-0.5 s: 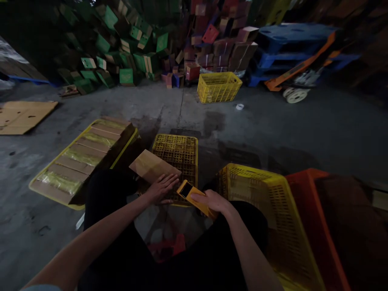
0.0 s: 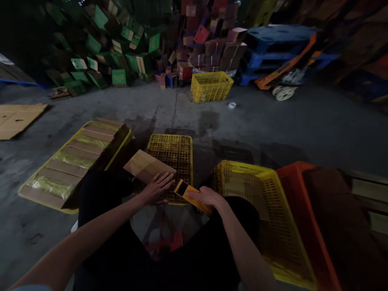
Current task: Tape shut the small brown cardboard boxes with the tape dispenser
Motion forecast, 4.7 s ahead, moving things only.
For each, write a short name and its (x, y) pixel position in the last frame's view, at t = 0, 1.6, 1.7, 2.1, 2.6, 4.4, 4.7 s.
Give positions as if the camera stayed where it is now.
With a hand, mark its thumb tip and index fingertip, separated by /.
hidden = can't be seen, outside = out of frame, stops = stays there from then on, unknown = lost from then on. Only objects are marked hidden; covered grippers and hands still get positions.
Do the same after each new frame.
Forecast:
yellow-orange tape dispenser: (192, 196) hidden (190, 191) (201, 191) (198, 195) hidden (182, 183)
small brown cardboard box: (147, 170) (155, 174) (156, 174) (163, 179) (171, 188) (151, 179) (153, 177)
left hand: (167, 200)/(174, 181) (140, 158)/(136, 162) (140, 158)/(137, 164) (145, 164)/(146, 171) (154, 168)/(156, 169) (159, 192)/(165, 166) (157, 188)/(163, 163)

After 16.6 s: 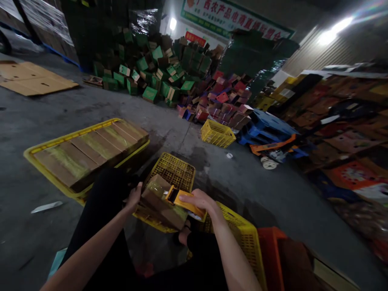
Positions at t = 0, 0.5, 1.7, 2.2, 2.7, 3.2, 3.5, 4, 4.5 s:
yellow-orange tape dispenser: (184, 203) (183, 204) (185, 208) (192, 210) (191, 212) (190, 205) (189, 207) (192, 210) (195, 211)
small brown cardboard box: (162, 202) (163, 205) (165, 202) (168, 207) (168, 206) (168, 201) (168, 200) (169, 202) (171, 203)
left hand: (145, 182)/(148, 184) (155, 207)/(162, 193) (157, 210)/(165, 192) (161, 218)/(169, 199) (161, 218)/(169, 198) (161, 207)/(170, 193) (161, 199)/(171, 194) (162, 199)/(172, 194) (163, 202)/(173, 195)
right hand: (181, 197)/(189, 203) (179, 200)/(186, 207) (184, 201)/(186, 211) (189, 207)/(194, 213) (190, 211)/(194, 215) (188, 201)/(191, 209) (189, 205)/(193, 211) (191, 206)/(194, 213) (193, 207)/(196, 215)

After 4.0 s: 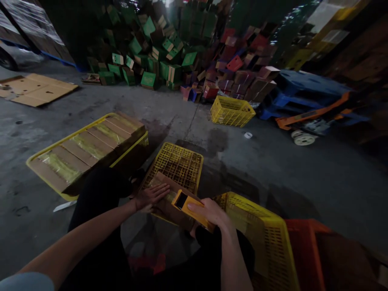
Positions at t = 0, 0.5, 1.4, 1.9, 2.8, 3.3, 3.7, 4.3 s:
yellow-orange tape dispenser: (193, 209) (196, 211) (196, 213) (198, 217) (187, 210) (188, 211) (192, 213) hidden
small brown cardboard box: (167, 200) (170, 201) (167, 199) (168, 202) (164, 196) (162, 194) stops
left hand: (160, 196)/(170, 191) (161, 200)/(171, 192) (162, 207)/(171, 194) (161, 201)/(171, 196) (155, 207)/(164, 190) (156, 196)/(167, 189) (160, 203)/(168, 191) (165, 216)/(172, 192)
right hand: (189, 205)/(196, 212) (193, 206)/(199, 214) (193, 208)/(196, 218) (196, 212)/(201, 223) (185, 206)/(192, 214) (186, 208)/(194, 216) (189, 209)/(196, 217) unknown

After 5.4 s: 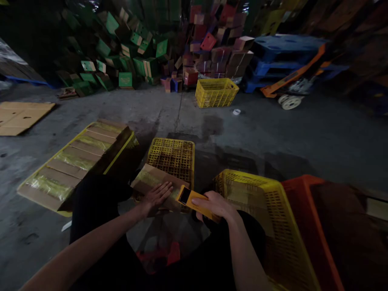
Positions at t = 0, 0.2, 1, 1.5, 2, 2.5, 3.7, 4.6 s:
yellow-orange tape dispenser: (197, 203) (197, 204) (187, 198) (194, 201) (195, 201) (200, 206) (195, 202) (195, 200)
small brown cardboard box: (159, 188) (158, 188) (153, 180) (153, 179) (154, 179) (155, 179) (160, 181) (159, 183)
left hand: (168, 211)/(173, 187) (169, 210)/(174, 189) (167, 204)/(172, 184) (169, 204)/(173, 184) (174, 206)/(178, 186) (172, 204)/(180, 190) (147, 172)/(139, 161) (144, 171)/(137, 163)
right hand: (193, 200)/(202, 207) (193, 200)/(202, 208) (184, 195)/(192, 200) (191, 197)/(200, 204) (192, 198)/(201, 206) (196, 200)/(204, 209) (190, 198)/(199, 202) (191, 197)/(199, 199)

